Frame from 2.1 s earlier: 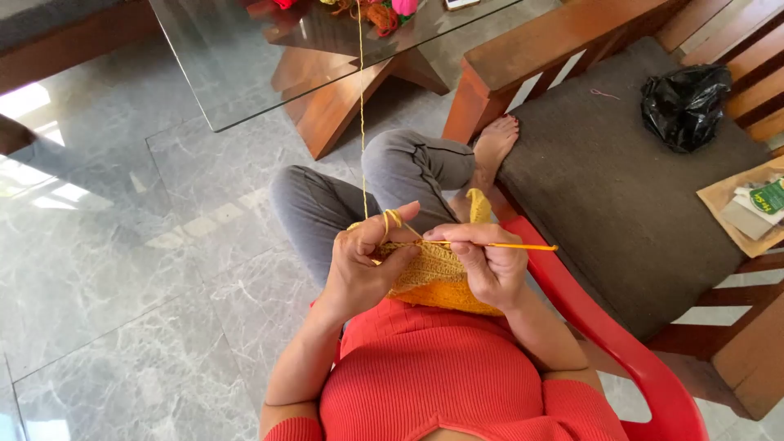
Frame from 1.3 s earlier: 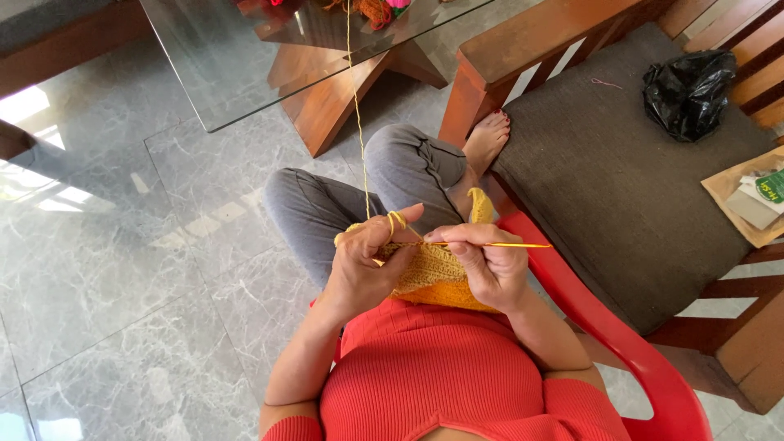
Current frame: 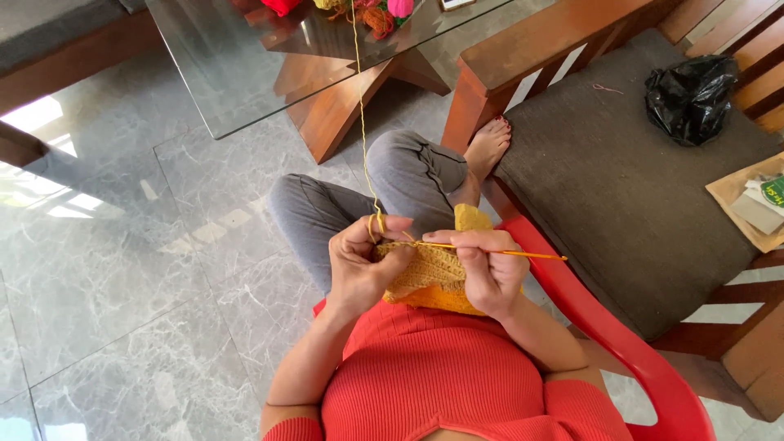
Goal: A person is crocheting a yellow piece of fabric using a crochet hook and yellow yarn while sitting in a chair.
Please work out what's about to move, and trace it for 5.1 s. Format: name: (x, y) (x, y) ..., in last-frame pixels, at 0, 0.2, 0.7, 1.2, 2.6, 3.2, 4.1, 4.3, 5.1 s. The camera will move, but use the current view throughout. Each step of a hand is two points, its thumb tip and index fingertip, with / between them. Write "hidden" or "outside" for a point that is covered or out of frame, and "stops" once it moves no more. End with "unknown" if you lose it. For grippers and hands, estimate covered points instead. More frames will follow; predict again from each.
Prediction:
orange crochet hook: (492, 250) (465, 278) (467, 248) (448, 270) (494, 233) (450, 256) (500, 263) (492, 265) (488, 245)
left hand: (415, 251)/(406, 222) (414, 252)/(402, 221) (430, 261)/(414, 234) (422, 241)/(364, 174) (418, 262)/(390, 182) (422, 250)/(381, 181) (418, 278)/(404, 190) (406, 281)/(419, 207) (421, 277)/(395, 191)
right hand: (457, 244)/(447, 240) (446, 269)/(435, 261) (433, 245)/(430, 241) (440, 255)/(424, 249) (480, 232)/(470, 237) (426, 245)/(423, 247) (470, 262)/(454, 252) (466, 267)/(451, 260) (455, 249)/(444, 246)

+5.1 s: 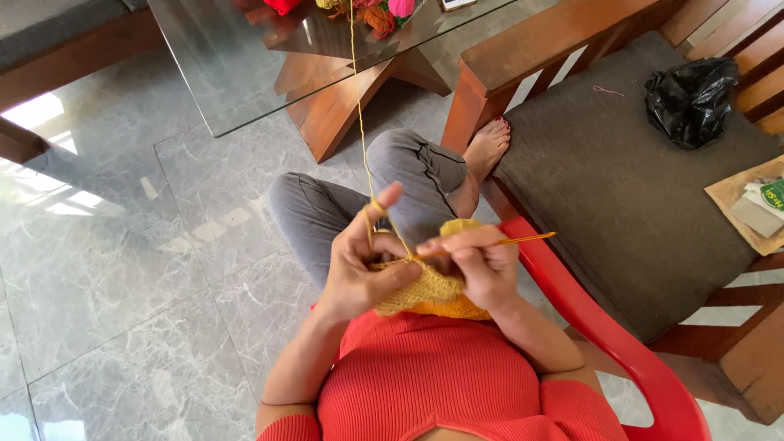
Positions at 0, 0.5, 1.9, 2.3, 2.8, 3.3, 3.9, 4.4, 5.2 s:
orange crochet hook: (488, 244) (453, 269) (463, 276) (493, 255) (493, 234) (453, 265) (498, 267) (501, 251) (486, 266)
left hand: (420, 276)/(395, 190) (427, 261)/(389, 187) (426, 266)/(413, 204) (410, 261)/(401, 212) (404, 272)/(377, 176) (429, 269)/(364, 186) (414, 260)/(378, 181) (410, 259)/(392, 190) (407, 247)/(383, 189)
right hand: (455, 248)/(443, 245) (434, 250)/(422, 245) (442, 248)/(427, 241) (466, 247)/(456, 245) (468, 235)/(455, 234) (434, 253)/(422, 254) (475, 256)/(463, 249) (482, 246)/(473, 250) (448, 256)/(443, 250)

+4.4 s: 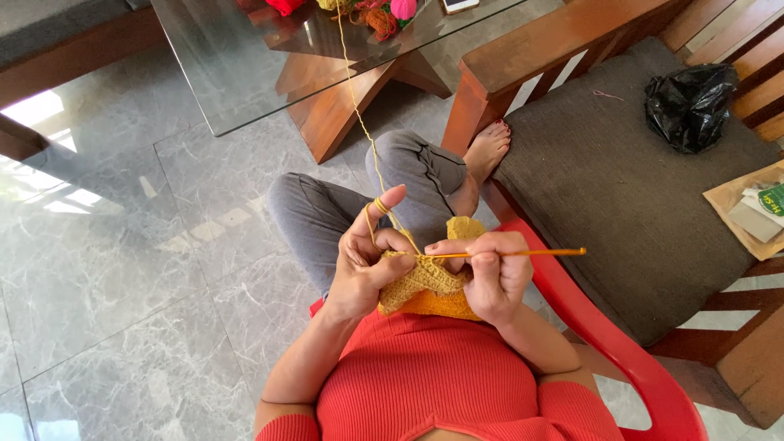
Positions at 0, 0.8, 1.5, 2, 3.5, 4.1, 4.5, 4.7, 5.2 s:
orange crochet hook: (502, 254) (488, 269) (496, 267) (489, 272) (466, 252) (483, 254) (487, 260) (485, 247) (461, 273)
left hand: (412, 261)/(395, 192) (409, 248)/(386, 191) (404, 267)/(406, 212) (409, 274)/(420, 219) (426, 265)/(407, 203) (413, 276)/(419, 215) (402, 284)/(424, 231) (418, 279)/(414, 211) (420, 259)/(392, 192)
right hand: (484, 248)/(475, 253) (450, 259)/(445, 252) (475, 266)/(460, 255) (462, 271)/(453, 268) (442, 252)/(433, 243) (468, 258)/(460, 252) (469, 262)/(460, 261) (452, 249)/(441, 244) (454, 262)/(440, 253)

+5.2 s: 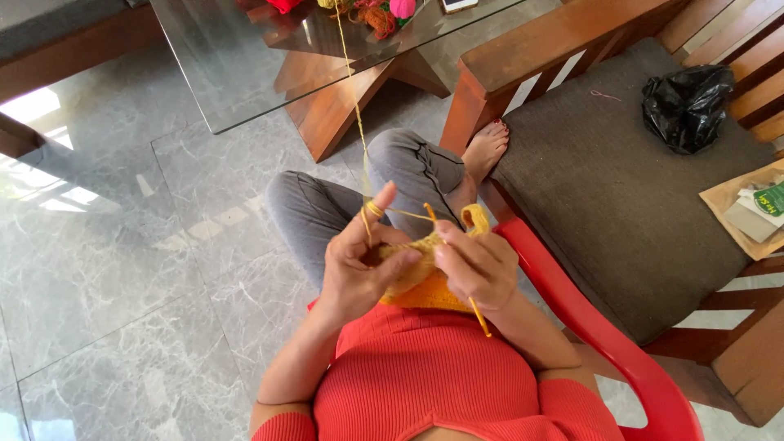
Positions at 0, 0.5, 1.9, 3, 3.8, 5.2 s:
orange crochet hook: (458, 271) (488, 228) (486, 274) (465, 264) (480, 253) (488, 266)
left hand: (418, 256)/(390, 189) (421, 262)/(407, 200) (410, 252)/(394, 201) (416, 247)/(396, 190) (405, 249)/(397, 236) (415, 255)/(365, 172)
right hand: (452, 260)/(438, 250) (486, 226)/(469, 226) (455, 258)/(446, 252) (446, 257)/(440, 245) (465, 248)/(448, 243) (460, 258)/(452, 247)

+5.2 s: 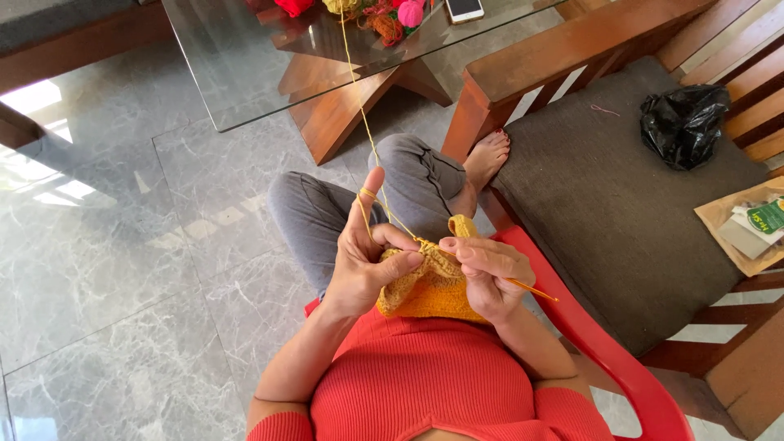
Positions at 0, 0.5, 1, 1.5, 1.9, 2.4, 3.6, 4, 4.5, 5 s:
orange crochet hook: (492, 273) (502, 281) (504, 279) (490, 260) (472, 237) (376, 140) (429, 240) (469, 215) (471, 225) (460, 275)
yellow crocheted fabric: (431, 283) (432, 285) (434, 290) (436, 288) (435, 282) (423, 241) (428, 269) (419, 276) (422, 280) (421, 285)
left hand: (421, 260)/(373, 176) (410, 268)/(388, 184) (421, 286)/(402, 185) (422, 268)/(399, 186) (418, 245)/(419, 244) (342, 168)/(343, 184) (392, 221)/(336, 159) (408, 256)/(366, 165) (402, 255)/(376, 177) (418, 262)/(398, 186)
right hand: (464, 264)/(457, 253) (475, 272)/(465, 259) (475, 277)/(466, 268) (466, 261)/(453, 254) (434, 237)/(429, 228) (523, 149)/(528, 146) (412, 216)/(387, 201) (434, 216)/(424, 214) (429, 233)/(415, 230) (421, 251)/(414, 251)

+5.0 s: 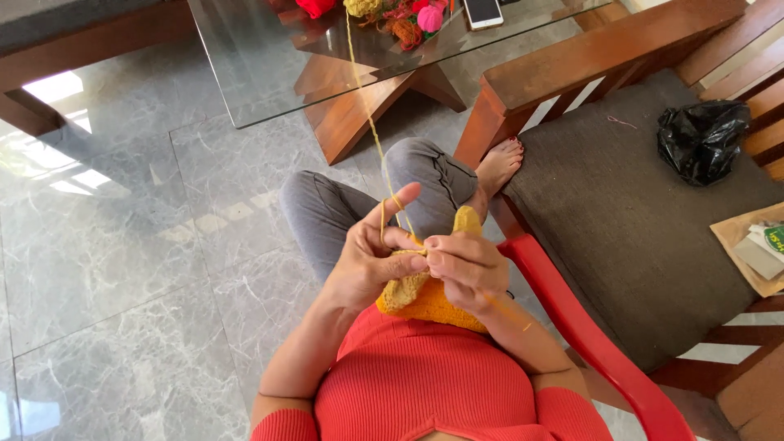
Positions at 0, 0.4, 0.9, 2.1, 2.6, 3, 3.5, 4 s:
orange crochet hook: (472, 282) (488, 275) (466, 260) (485, 292) (496, 261) (456, 278) (479, 272) (465, 276)
left hand: (429, 267)/(412, 190) (413, 256)/(402, 198) (423, 251)/(395, 186) (408, 249)/(412, 208) (424, 268)/(418, 204) (428, 254)/(396, 189) (422, 249)/(385, 181) (413, 246)/(390, 200)
right hand: (433, 256)/(426, 256) (446, 258)/(441, 247) (438, 261)/(428, 248) (455, 274)/(453, 266) (471, 259)/(452, 254) (438, 268)/(428, 259) (459, 267)/(449, 257) (451, 274)/(441, 264)

